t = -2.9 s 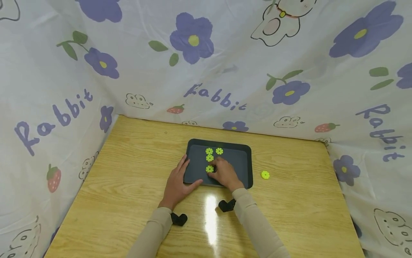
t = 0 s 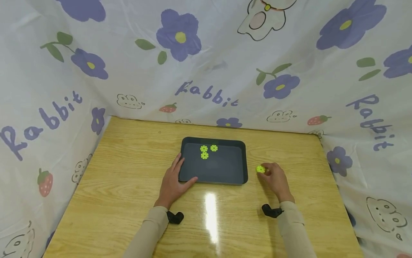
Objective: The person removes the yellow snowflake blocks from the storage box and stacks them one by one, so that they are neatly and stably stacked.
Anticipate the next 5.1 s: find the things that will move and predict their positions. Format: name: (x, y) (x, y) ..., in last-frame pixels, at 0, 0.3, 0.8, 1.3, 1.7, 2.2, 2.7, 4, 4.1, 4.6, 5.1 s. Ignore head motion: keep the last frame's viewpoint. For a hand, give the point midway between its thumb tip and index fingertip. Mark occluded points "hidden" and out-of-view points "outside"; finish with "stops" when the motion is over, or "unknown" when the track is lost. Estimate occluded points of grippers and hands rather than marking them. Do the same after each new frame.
right hand: (253, 169) (252, 168) (252, 167) (250, 168) (250, 168) (253, 163) (235, 150) (197, 156) stops

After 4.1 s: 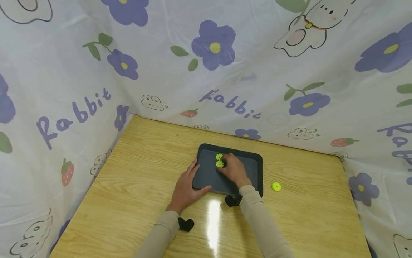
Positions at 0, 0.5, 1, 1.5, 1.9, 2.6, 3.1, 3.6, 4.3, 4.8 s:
yellow snowflake block: (220, 164) (219, 164) (219, 164) (220, 165) (222, 166) (244, 166) (265, 170) (281, 181) (277, 184) (277, 185)
right hand: (213, 164) (213, 164) (212, 164) (213, 165) (214, 165) (236, 165) (257, 168) (272, 179) (270, 182) (268, 182)

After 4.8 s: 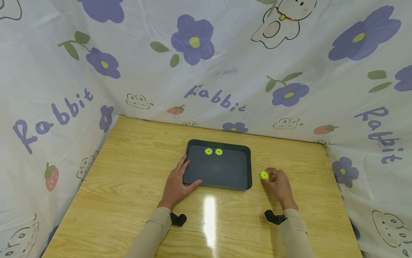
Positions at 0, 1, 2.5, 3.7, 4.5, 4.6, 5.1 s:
yellow snowflake block: (219, 151) (219, 151) hidden (219, 157) (220, 159) stops
right hand: (257, 173) (255, 176) (203, 155) (212, 157) (213, 159) stops

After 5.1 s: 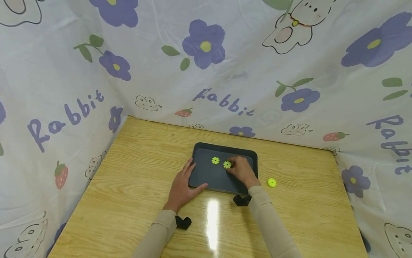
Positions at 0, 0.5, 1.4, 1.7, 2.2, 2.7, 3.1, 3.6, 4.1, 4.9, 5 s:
yellow snowflake block: (227, 165) (228, 167) (249, 166) (266, 167) (277, 178) (274, 180) (272, 180) stops
right hand: (220, 165) (221, 166) (242, 166) (258, 167) (269, 177) (266, 180) (266, 181) (265, 179) (261, 180) (262, 170) (260, 165)

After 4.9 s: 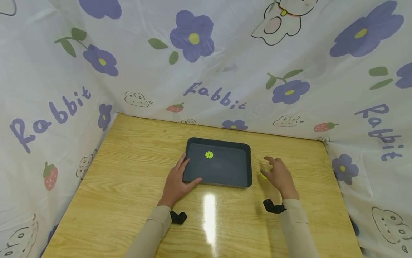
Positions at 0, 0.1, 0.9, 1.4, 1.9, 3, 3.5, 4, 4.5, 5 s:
yellow snowflake block: (209, 155) (209, 155) (209, 155) (209, 155) (211, 157) (229, 161) (251, 161) (268, 169) (268, 172) (266, 172)
right hand: (256, 163) (253, 159) (209, 155) (201, 155) (203, 157) (221, 161) (243, 160) (260, 168) (261, 171) (258, 172)

